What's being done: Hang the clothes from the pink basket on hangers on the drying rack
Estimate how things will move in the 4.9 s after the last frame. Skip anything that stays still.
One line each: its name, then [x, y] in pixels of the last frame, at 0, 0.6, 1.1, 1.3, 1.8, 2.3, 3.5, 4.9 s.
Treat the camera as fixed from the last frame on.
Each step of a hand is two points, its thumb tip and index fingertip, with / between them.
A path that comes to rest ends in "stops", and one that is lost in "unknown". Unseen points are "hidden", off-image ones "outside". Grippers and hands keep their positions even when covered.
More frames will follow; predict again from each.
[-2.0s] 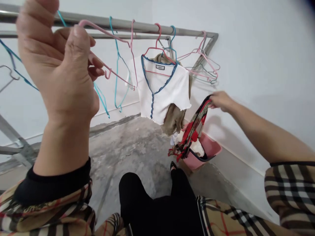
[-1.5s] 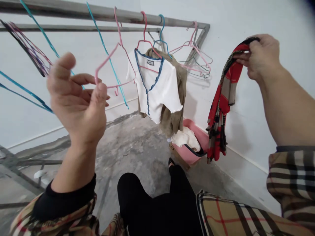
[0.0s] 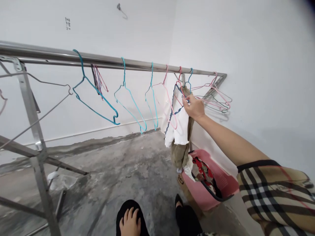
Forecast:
white top with blue trim: [177, 121] [176, 124] [173, 121] [174, 122] [174, 124] [174, 145] [211, 164] [211, 164]
khaki shirt: [182, 147] [182, 147] [182, 147] [182, 147] [182, 147] [182, 147] [182, 124] hidden
right hand: [183, 99]/[185, 100] [179, 112]/[186, 114] [183, 109]/[187, 112] [187, 107]/[192, 117] [183, 112]/[188, 120] [182, 127]/[178, 125] [191, 107]/[191, 100] unknown

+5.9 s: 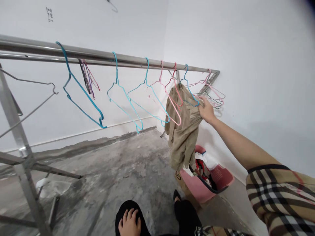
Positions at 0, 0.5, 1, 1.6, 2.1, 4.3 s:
khaki shirt: [183, 125] [181, 123] [179, 123] [178, 130] [179, 164] outside
left hand: [135, 219]/[138, 211] [136, 219]/[138, 211] [136, 219]/[138, 211] [135, 220]/[138, 211] [136, 220]/[137, 211] outside
right hand: [198, 106]/[197, 99] [197, 108]/[193, 101] [193, 107]/[192, 113] [189, 111]/[189, 111] [185, 139]/[179, 138] [150, 229]/[142, 235]

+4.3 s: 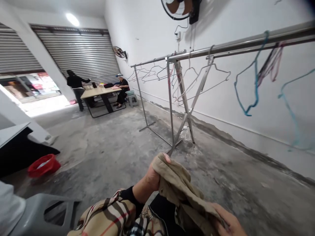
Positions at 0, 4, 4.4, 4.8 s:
khaki shirt: [185, 193] [152, 166] [161, 166] [182, 173]
left hand: [168, 161]/[170, 161] [152, 158]/[154, 160] [164, 154]/[168, 155] [188, 170]/[194, 168]

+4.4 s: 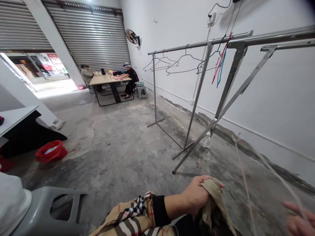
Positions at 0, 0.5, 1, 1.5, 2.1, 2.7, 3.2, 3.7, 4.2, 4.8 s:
khaki shirt: [217, 208] [259, 232] outside outside outside outside outside outside outside outside
left hand: [222, 190]/[223, 188] outside/[277, 224] outside outside outside outside outside outside [311, 211]/outside outside

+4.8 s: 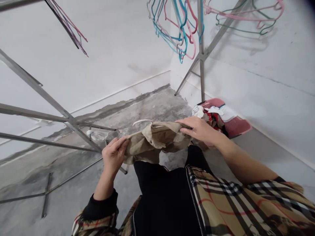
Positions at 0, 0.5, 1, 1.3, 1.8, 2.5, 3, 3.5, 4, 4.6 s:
khaki shirt: [155, 141] [155, 141] [156, 142] [158, 141] [159, 140] [167, 140] [164, 141] [172, 143] [167, 145] [167, 142]
pale pink wire hanger: [152, 126] [145, 124] [147, 124] [154, 129] [156, 124] [167, 123] [153, 131] [166, 150] [141, 130] [140, 113]
left hand: [127, 141]/[129, 138] [122, 141]/[125, 139] [123, 142]/[125, 139] [129, 144]/[131, 143] [126, 141]/[127, 139] [112, 136]/[112, 134] [134, 140]/[137, 135] [143, 148]/[147, 145] [127, 139]/[129, 136] [140, 128]/[139, 119]
right hand: [180, 130]/[175, 123] [187, 119]/[183, 122] [185, 122]/[185, 125] [182, 119]/[183, 123] [185, 126]/[181, 127] [197, 123]/[192, 124] [185, 126]/[184, 130] [184, 117]/[185, 123] [196, 115]/[185, 120] [177, 130]/[172, 133]

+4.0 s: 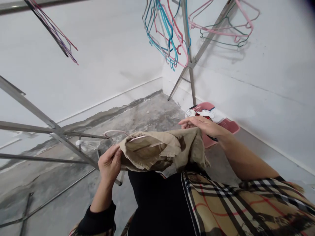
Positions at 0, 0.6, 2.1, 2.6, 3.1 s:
red patterned top: [207, 123] [207, 123] [207, 123] [203, 119] [210, 116]
khaki shirt: [162, 151] [162, 148] [145, 96] stops
pale pink wire hanger: [135, 138] [136, 120] hidden hidden hidden
left hand: [120, 148]/[122, 145] [133, 136]/[132, 127] unknown
right hand: [188, 120]/[178, 125] [171, 136]/[166, 139] [190, 138]/[188, 135] [205, 122]/[205, 122] [217, 104]/[215, 105]

